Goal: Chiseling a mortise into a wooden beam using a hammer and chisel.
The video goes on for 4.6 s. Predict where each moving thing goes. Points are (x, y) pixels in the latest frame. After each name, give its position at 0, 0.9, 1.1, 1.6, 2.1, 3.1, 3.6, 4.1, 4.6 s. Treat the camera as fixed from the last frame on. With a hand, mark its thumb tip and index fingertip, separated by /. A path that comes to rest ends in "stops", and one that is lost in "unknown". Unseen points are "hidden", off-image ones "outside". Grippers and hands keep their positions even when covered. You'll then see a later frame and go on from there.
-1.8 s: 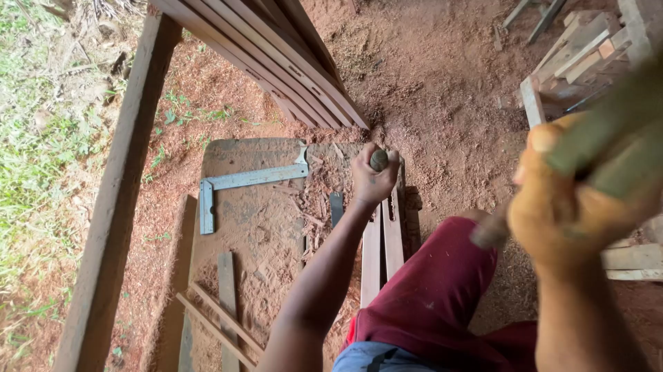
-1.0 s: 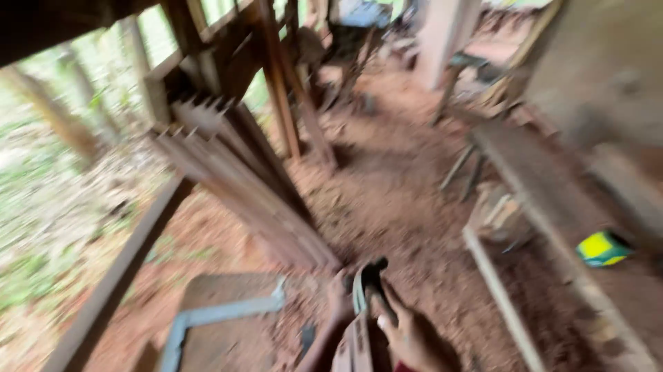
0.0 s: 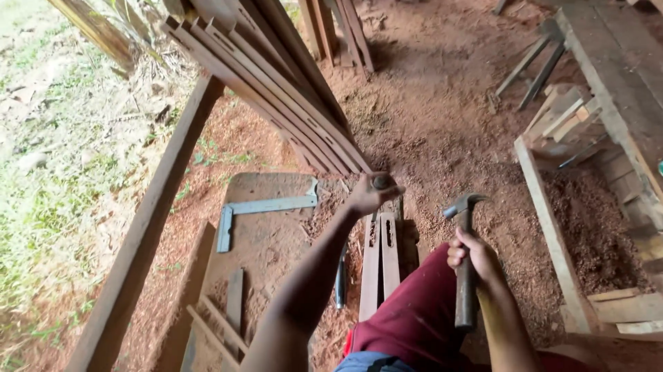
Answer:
claw hammer: (465, 248) (476, 253) (472, 251) (472, 251) (472, 250) (475, 249) (477, 249) (433, 214) (411, 212)
narrow chisel with wooden handle: (380, 190) (368, 228) (321, 262) (306, 243) stops
wide chisel with black handle: (340, 277) (340, 277) (340, 277) (340, 277) (343, 174) (393, 202) (386, 192) (385, 201) (380, 204)
left hand: (406, 190)/(397, 193) (361, 235)/(374, 231) (326, 295)/(335, 281) (335, 285)/(354, 280) (356, 178)/(345, 165) (422, 215)/(409, 213) (415, 200)/(410, 196) (410, 210)/(408, 206) (401, 217)/(396, 213)
right hand: (457, 228)/(457, 230) (472, 232)/(472, 227) (468, 231)/(471, 229) (469, 231)/(472, 233) (467, 229)/(470, 230) (472, 224)/(471, 231) (474, 227)/(472, 229) (423, 226)/(442, 191) (407, 235)/(415, 205)

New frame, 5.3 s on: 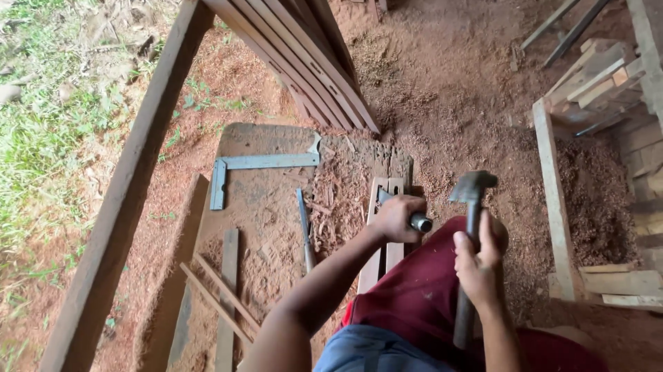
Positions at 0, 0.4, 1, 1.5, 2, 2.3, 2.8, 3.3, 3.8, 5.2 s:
claw hammer: (469, 243) (480, 252) (480, 250) (478, 248) (476, 249) (476, 248) (477, 248) (478, 248) (477, 249) (464, 242)
wide chisel with black handle: (404, 212) (407, 159) (401, 168) (402, 172) (404, 169) (406, 172) (406, 170) (404, 166) (404, 164) (404, 224)
left hand: (421, 229)/(419, 220) (439, 161)/(428, 160) (427, 165)/(414, 169) (427, 171)/(414, 176) (429, 167)/(417, 172) (428, 175)/(423, 177) (430, 170)/(425, 171) (429, 164)/(419, 167) (429, 164)/(417, 168) (422, 248)/(421, 236)
right hand: (460, 235)/(484, 210) (471, 239)/(499, 215) (470, 238)/(496, 213) (468, 236)/(496, 211) (466, 236)/(494, 211) (466, 236)/(493, 211) (466, 237)/(495, 211) (468, 236)/(496, 211) (467, 237)/(495, 213) (451, 247)/(472, 217)

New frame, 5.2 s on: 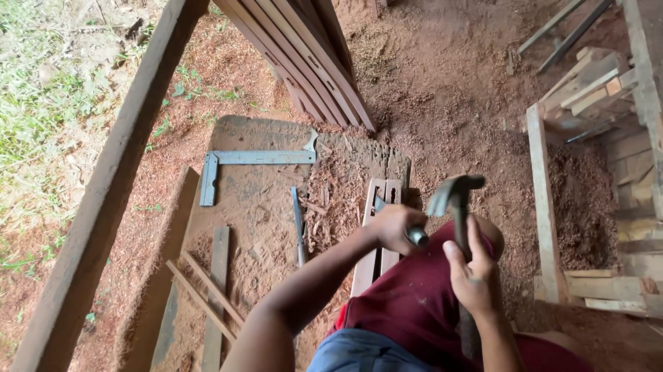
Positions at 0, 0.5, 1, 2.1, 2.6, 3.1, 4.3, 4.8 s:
claw hammer: (462, 243) (474, 251) (477, 248) (478, 246) (479, 246) (542, 210) (473, 250) (473, 252)
wide chisel with black handle: (401, 222) (402, 168) (401, 171) (400, 171) (402, 163) (406, 179) (406, 204) (401, 173)
left hand: (419, 247)/(418, 235) (429, 169)/(420, 171) (427, 170)/(415, 174) (423, 171)/(414, 171) (426, 163)/(415, 165) (425, 183)/(418, 183) (435, 214)/(428, 212) (429, 174)/(417, 177)
right hand: (450, 247)/(472, 218) (466, 241)/(491, 214) (468, 238)/(493, 211) (468, 237)/(494, 210) (469, 236)/(494, 209) (523, 214)/(584, 182) (467, 239)/(495, 216) (468, 240)/(494, 215)

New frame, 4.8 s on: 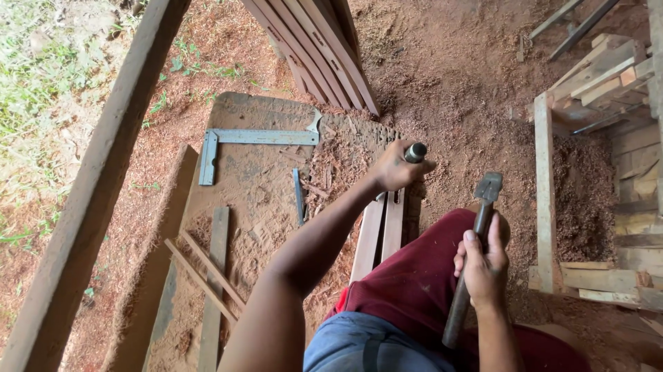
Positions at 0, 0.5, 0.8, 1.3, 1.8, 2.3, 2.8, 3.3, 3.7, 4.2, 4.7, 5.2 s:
claw hammer: (474, 246) (477, 245) (478, 246) (477, 244) (481, 244) (416, 205) (414, 208) (410, 207) (471, 222) (477, 227) (483, 228) (484, 228)
wide chisel with black handle: (405, 163) (404, 165) (403, 161) (407, 160) (404, 169) (383, 173) (382, 177) (376, 187) (379, 163) (374, 156) (364, 166) (354, 159)
left hand: (433, 165)/(421, 167) (431, 165)/(416, 170) (430, 161)/(418, 165) (433, 164)/(419, 166) (426, 175)/(416, 175) (409, 181)/(409, 167) (406, 193)/(402, 178) (396, 185)/(395, 177) (406, 159)/(391, 168) (399, 145)/(386, 150) (389, 158)/(379, 164) (358, 136)/(354, 148)
right hand: (470, 233)/(497, 209) (471, 232)/(499, 208) (472, 232)/(498, 207) (470, 231)/(496, 205) (471, 237)/(503, 207) (414, 229)/(424, 190) (415, 235)/(421, 196) (410, 233)/(416, 195) (460, 218)/(470, 192) (465, 221)/(481, 195) (471, 220)/(488, 196) (472, 221)/(491, 198)

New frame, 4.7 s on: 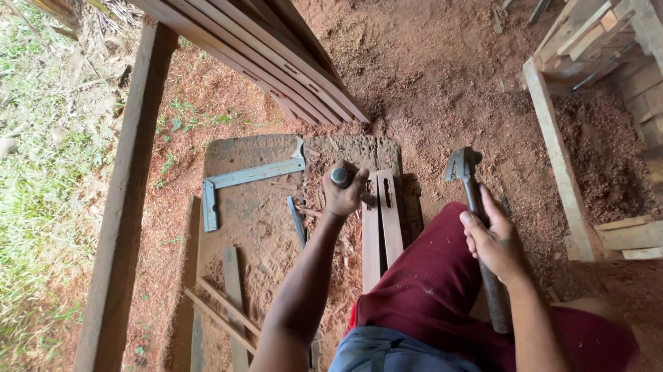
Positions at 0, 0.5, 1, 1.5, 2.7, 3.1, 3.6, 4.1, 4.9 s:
wide chisel with black handle: (348, 185) (336, 181) (360, 156) (346, 179) (351, 180) (355, 179) (364, 176) (360, 184) (368, 177)
left hand: (370, 171)/(362, 179) (336, 157)/(334, 170) (378, 137)/(372, 147) (359, 169)/(354, 175) (371, 168)/(364, 176) (374, 167)/(369, 176) (381, 166)/(373, 173) (380, 176)/(372, 183) (387, 168)/(376, 176)

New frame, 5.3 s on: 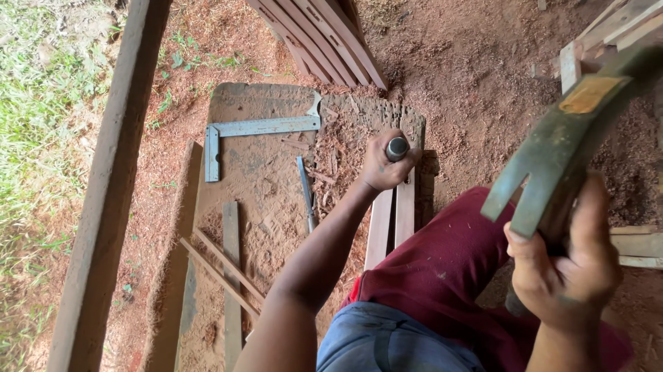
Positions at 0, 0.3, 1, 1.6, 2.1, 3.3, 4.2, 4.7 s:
claw hammer: (559, 202) (432, 192) (458, 202) (496, 225) (496, 227) (496, 227) stops
wide chisel with black handle: (394, 156) (390, 155) (355, 157) (384, 151) (371, 149) (384, 142) (388, 140) (392, 122)
left hand: (417, 152)/(402, 156) (414, 155)/(406, 154) (371, 144)/(364, 152) (406, 138)/(394, 148) (393, 133)/(380, 143) (408, 131)/(394, 139) (409, 127)/(396, 137) (418, 102)/(408, 108)
right hand: (519, 221)/(585, 170) (434, 218)/(441, 176) (453, 223)/(462, 184) (485, 222)/(502, 186) (484, 224)/(505, 188) (484, 223)/(506, 189) (486, 223)/(509, 188) (488, 222)/(514, 188)

